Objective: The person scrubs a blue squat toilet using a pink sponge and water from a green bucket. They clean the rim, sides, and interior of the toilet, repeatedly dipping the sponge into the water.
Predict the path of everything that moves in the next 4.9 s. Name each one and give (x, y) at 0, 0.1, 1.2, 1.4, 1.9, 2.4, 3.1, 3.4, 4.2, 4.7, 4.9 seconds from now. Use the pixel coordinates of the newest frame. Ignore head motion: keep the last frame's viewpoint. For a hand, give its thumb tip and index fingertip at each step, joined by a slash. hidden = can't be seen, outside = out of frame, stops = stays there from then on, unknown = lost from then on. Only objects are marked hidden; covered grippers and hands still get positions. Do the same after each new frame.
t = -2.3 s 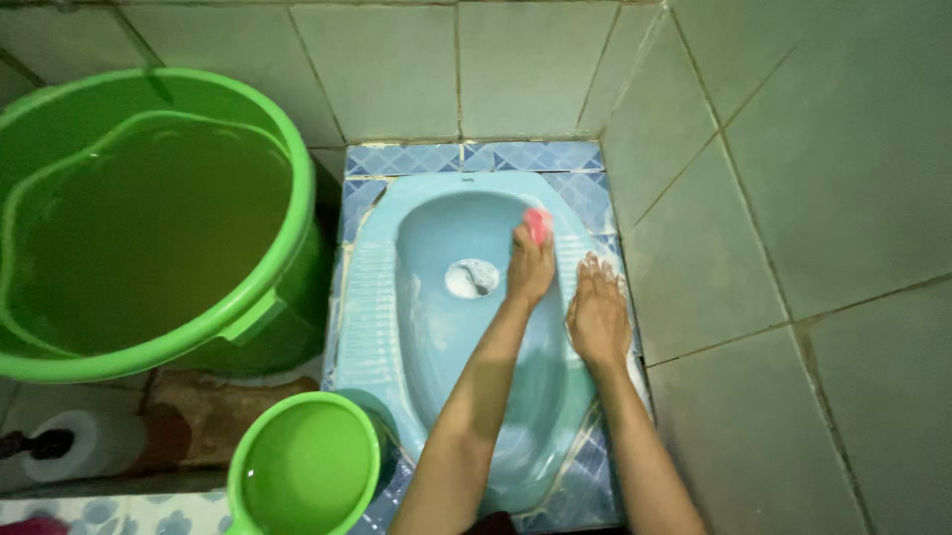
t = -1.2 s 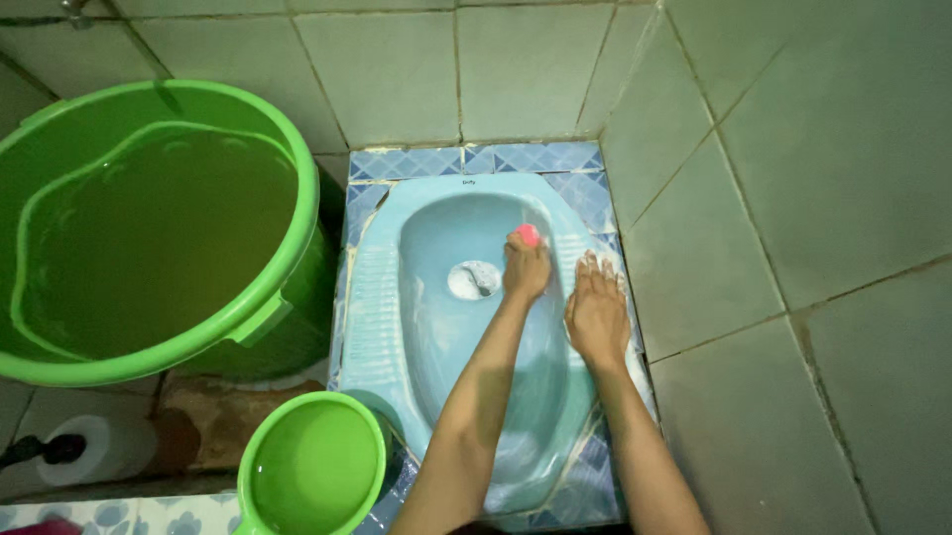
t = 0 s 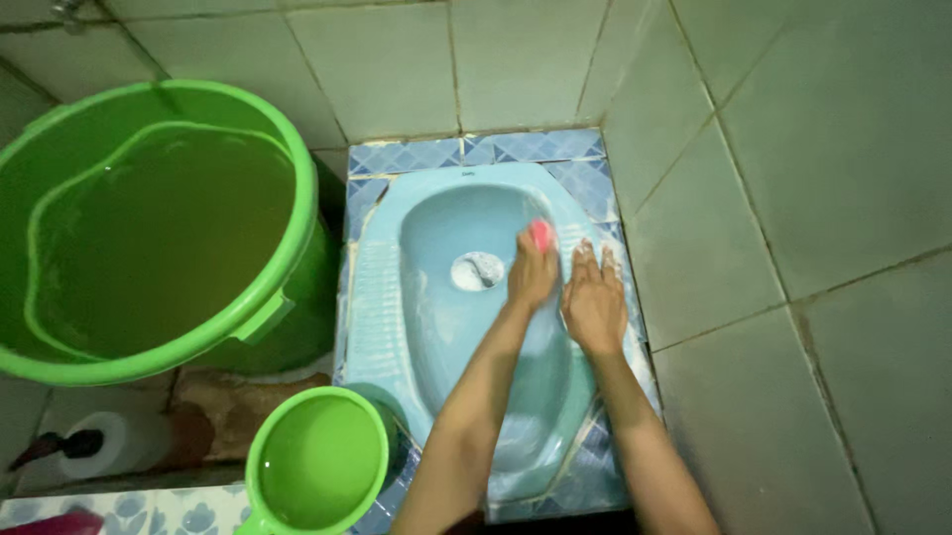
pink scrubbing sponge: (541, 238) (534, 208) (500, 156) (438, 148) (501, 147) (513, 228) (523, 198) (452, 201) (495, 182) (515, 181) (457, 197)
left hand: (553, 243)/(532, 232) (551, 222)/(530, 218) (513, 159)/(499, 149) (467, 158)/(452, 148) (513, 151)/(501, 136) (516, 214)/(500, 204) (444, 329)/(421, 304) (429, 320)/(407, 301) (421, 318)/(403, 304) (427, 321)/(411, 313) (425, 322)/(408, 313)
right hand: (571, 281)/(583, 247) (573, 282)/(583, 248) (585, 280)/(581, 256) (583, 277)/(582, 255) (590, 274)/(588, 250) (563, 258)/(566, 245) (533, 208)/(519, 203) (480, 194)/(461, 208) (509, 188)/(499, 194) (535, 188)/(509, 193) (465, 203)/(454, 196)

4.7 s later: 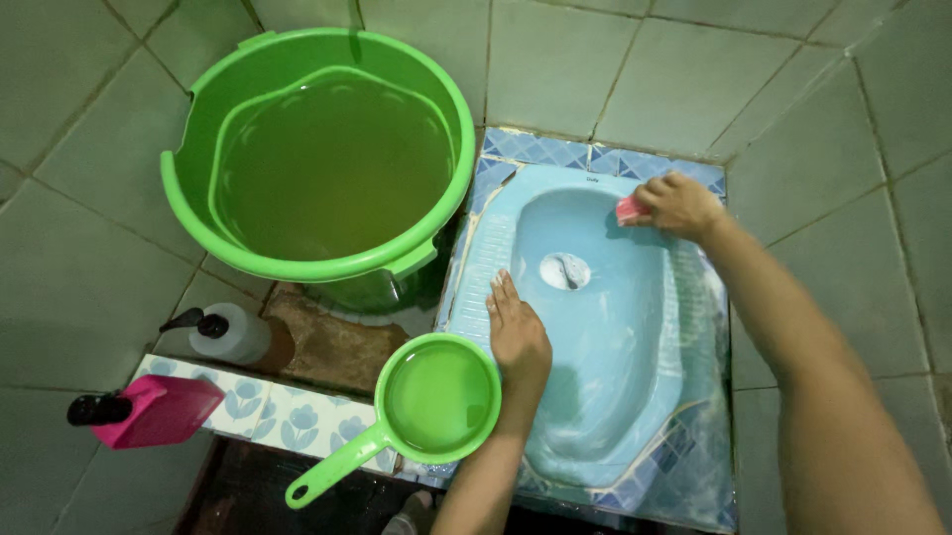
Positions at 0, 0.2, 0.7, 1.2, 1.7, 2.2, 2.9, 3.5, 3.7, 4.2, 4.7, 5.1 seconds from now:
pink scrubbing sponge: (631, 211) (570, 211) (564, 210) (603, 294) (593, 314) (520, 331) (510, 291) (529, 229) (525, 228) (522, 273) (523, 273) (533, 274)
left hand: (527, 317)/(511, 306) (527, 318)/(511, 305) (529, 318)/(513, 307) (526, 328)/(512, 314) (524, 338)/(511, 308) (529, 401)/(515, 352) (528, 399)/(511, 348) stops
right hand: (650, 223)/(621, 221) (576, 219)/(566, 209) (568, 230)/(565, 220) (593, 304)/(605, 294) (582, 324)/(595, 317) (524, 350)/(528, 316) (507, 285)/(522, 257) (530, 229)/(548, 213) (520, 227)/(538, 211) (516, 281)/(535, 274) (526, 272)/(543, 261) (569, 294)/(572, 293)

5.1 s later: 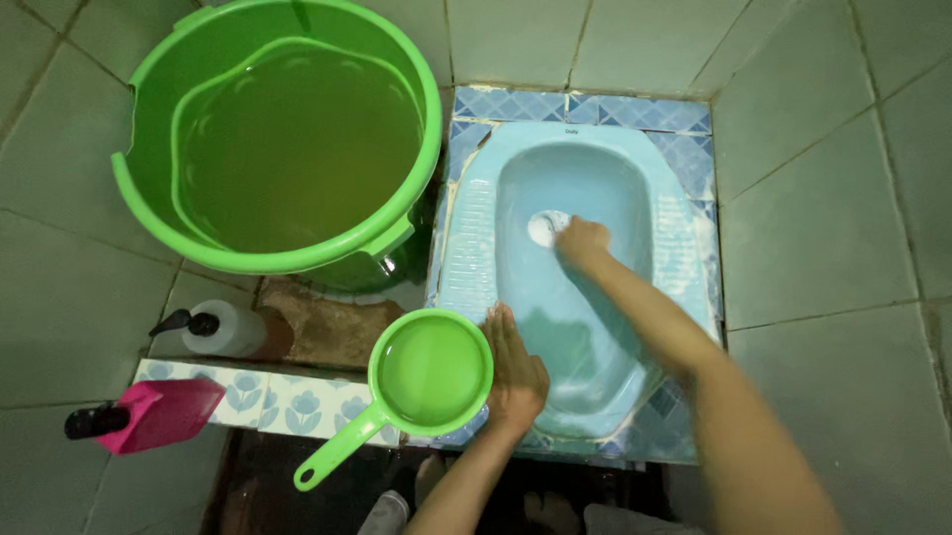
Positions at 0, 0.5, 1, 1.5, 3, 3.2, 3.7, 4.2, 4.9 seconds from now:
pink scrubbing sponge: (525, 230) (539, 230) (526, 266) (516, 298) (498, 178) (501, 258) (492, 173) (452, 174) (503, 279)
right hand: (565, 246)/(567, 244) (547, 229)/(551, 229) (532, 286)/(533, 255) (509, 331)/(522, 288) (488, 187)/(503, 165) (496, 267)/(505, 243) (483, 184)/(495, 159) (452, 192)/(456, 183) (493, 293)/(506, 265)

